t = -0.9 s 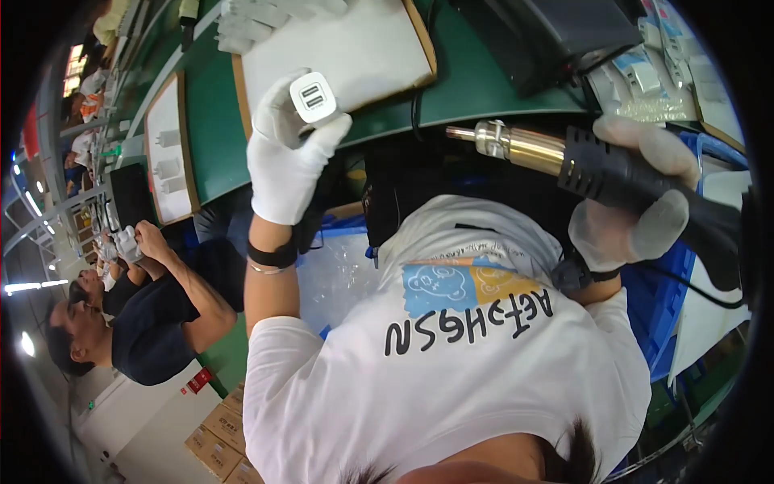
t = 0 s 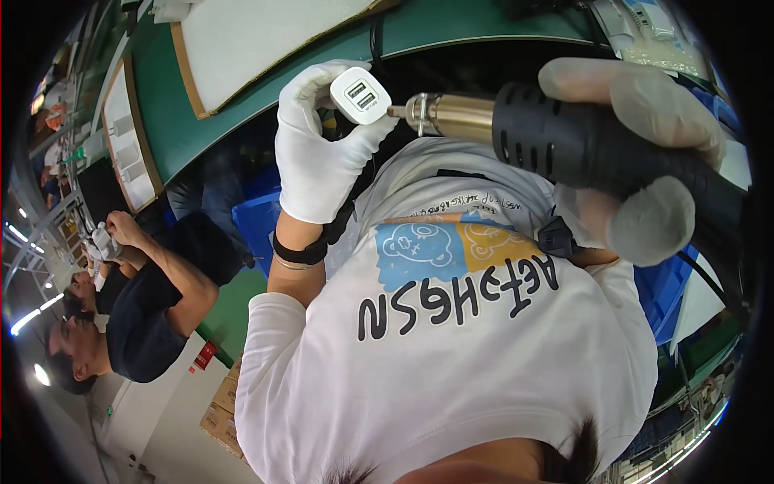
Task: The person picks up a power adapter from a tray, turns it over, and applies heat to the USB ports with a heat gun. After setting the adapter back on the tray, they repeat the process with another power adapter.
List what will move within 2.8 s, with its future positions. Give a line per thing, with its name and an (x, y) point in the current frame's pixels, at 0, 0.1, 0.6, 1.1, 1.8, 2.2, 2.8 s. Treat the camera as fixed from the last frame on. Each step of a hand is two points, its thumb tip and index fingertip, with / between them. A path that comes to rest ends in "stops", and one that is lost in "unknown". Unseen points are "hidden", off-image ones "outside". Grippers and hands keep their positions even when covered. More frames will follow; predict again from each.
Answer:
white dual-USB power adapter: (360, 96) (363, 94) (353, 104) (347, 111) (347, 108) (350, 110) (362, 110)
black heat gun with metal nozzle: (568, 139) (572, 132) (568, 142) (562, 141) (562, 128) (566, 138) (599, 157)
left hand: (391, 117)/(340, 67) (392, 116)/(345, 69) (400, 116)/(369, 75) (387, 107)/(365, 78) (385, 105)/(365, 73) (387, 106)/(366, 74) (398, 106)/(375, 75)
right hand: (591, 246)/(642, 72) (581, 245)/(629, 65) (594, 251)/(626, 90) (567, 241)/(600, 89) (583, 268)/(623, 98) (566, 243)/(617, 66) (617, 279)/(663, 121)

